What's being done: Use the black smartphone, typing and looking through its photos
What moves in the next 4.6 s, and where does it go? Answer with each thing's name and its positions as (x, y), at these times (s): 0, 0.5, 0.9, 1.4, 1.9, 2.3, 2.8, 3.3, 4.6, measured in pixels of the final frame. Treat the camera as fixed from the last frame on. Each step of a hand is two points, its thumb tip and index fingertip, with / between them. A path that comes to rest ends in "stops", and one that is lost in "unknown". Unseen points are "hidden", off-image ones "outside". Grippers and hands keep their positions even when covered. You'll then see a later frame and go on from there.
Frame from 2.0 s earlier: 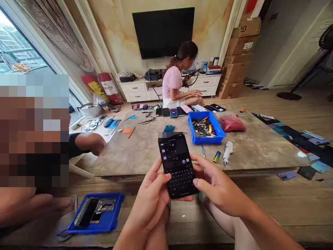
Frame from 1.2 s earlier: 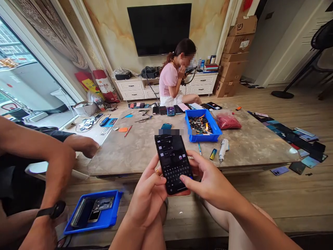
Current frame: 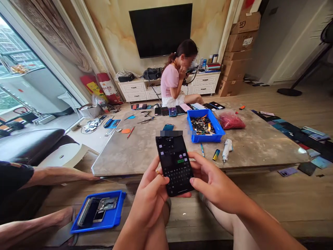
left hand: (171, 177)/(166, 153) (170, 176)/(164, 151) (171, 179)/(163, 152) (168, 178)/(165, 153) (171, 176)/(164, 152) (169, 173)/(163, 152) (182, 188)/(171, 150) (181, 186)/(174, 150) (178, 176)/(168, 150)
right hand: (188, 180)/(177, 158) (186, 178)/(177, 156) (182, 169)/(177, 157) (185, 176)/(175, 157) (186, 179)/(175, 159) (188, 179)/(178, 160) (196, 176)/(184, 155) (195, 175)/(183, 155) (186, 172)/(180, 155)

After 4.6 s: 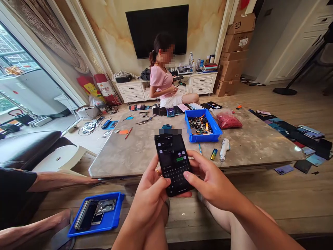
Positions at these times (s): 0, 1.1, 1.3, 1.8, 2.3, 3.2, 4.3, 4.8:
left hand: (175, 176)/(166, 150) (175, 177)/(164, 152) (172, 178)/(165, 151) (168, 171)/(163, 152) (162, 171)/(167, 151) (168, 183)/(164, 151) (165, 173)/(163, 152) (163, 171)/(163, 152)
right hand: (183, 172)/(177, 155) (181, 176)/(176, 158) (183, 171)/(177, 157) (185, 173)/(176, 157) (185, 171)/(176, 157) (184, 170)/(175, 156) (185, 176)/(175, 156) (184, 161)/(175, 156)

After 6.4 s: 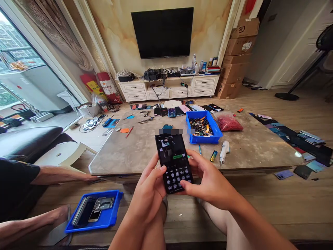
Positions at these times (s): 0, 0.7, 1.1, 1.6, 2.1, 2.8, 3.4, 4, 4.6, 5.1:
black smartphone: (174, 163) (173, 163) (173, 163) (174, 165) (172, 165) (161, 160) (163, 160) (171, 162) stops
left hand: (166, 165)/(165, 150) (168, 162)/(167, 151) (168, 161)/(168, 152) (168, 164)/(170, 154) (166, 164)/(166, 153) (152, 171)/(150, 148) (155, 170)/(155, 146) (162, 163)/(167, 149) (162, 162)/(168, 149) (164, 163)/(163, 150)
right hand: (180, 185)/(176, 155) (182, 176)/(176, 156) (182, 173)/(177, 159) (182, 165)/(177, 162) (179, 168)/(174, 161) (174, 173)/(164, 152) (172, 168)/(167, 153) (176, 161)/(172, 158) (177, 157)/(171, 158) (176, 157)/(170, 160)

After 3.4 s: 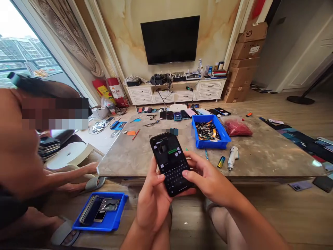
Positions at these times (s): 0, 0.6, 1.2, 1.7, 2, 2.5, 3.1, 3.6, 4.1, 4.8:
black smartphone: (172, 164) (180, 166) stops
left hand: (165, 174)/(163, 149) (171, 167)/(175, 153) (171, 166)/(176, 154) (173, 167)/(171, 154) (176, 168)/(170, 155) (166, 164)/(172, 152) (168, 165)/(175, 153) (167, 165)/(173, 153) (165, 163)/(171, 151) (167, 164)/(175, 153)
right hand: (181, 173)/(175, 157) (185, 166)/(180, 162) (186, 161)/(179, 162) (185, 161)/(179, 164) (184, 162)/(179, 164) (181, 171)/(178, 162) (188, 165)/(179, 162) (185, 171)/(177, 158) (177, 181)/(177, 164) (190, 164)/(182, 168)

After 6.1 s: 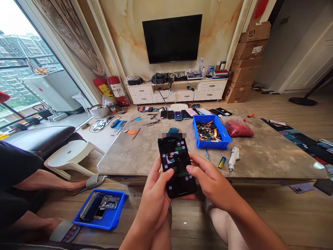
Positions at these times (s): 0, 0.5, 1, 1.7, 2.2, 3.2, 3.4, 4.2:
left hand: (175, 168)/(170, 154) (176, 167)/(171, 153) (177, 167)/(169, 152) (168, 163)/(173, 153) (165, 161)/(172, 154) (173, 183)/(169, 150) (180, 182)/(171, 151) (178, 182)/(169, 150)
right hand: (188, 165)/(177, 160) (187, 164)/(178, 162) (187, 164)/(177, 158) (186, 165)/(176, 159) (186, 165)/(176, 162) (184, 180)/(178, 156) (186, 180)/(178, 156) (189, 179)/(179, 159)

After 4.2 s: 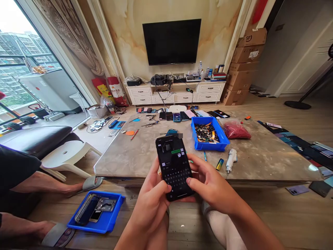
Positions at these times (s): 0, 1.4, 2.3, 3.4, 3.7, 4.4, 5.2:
left hand: (176, 184)/(167, 151) (173, 188)/(168, 153) (171, 187)/(168, 153) (172, 187)/(169, 152) (171, 184)/(168, 152) (173, 177)/(169, 153) (171, 170)/(168, 153)

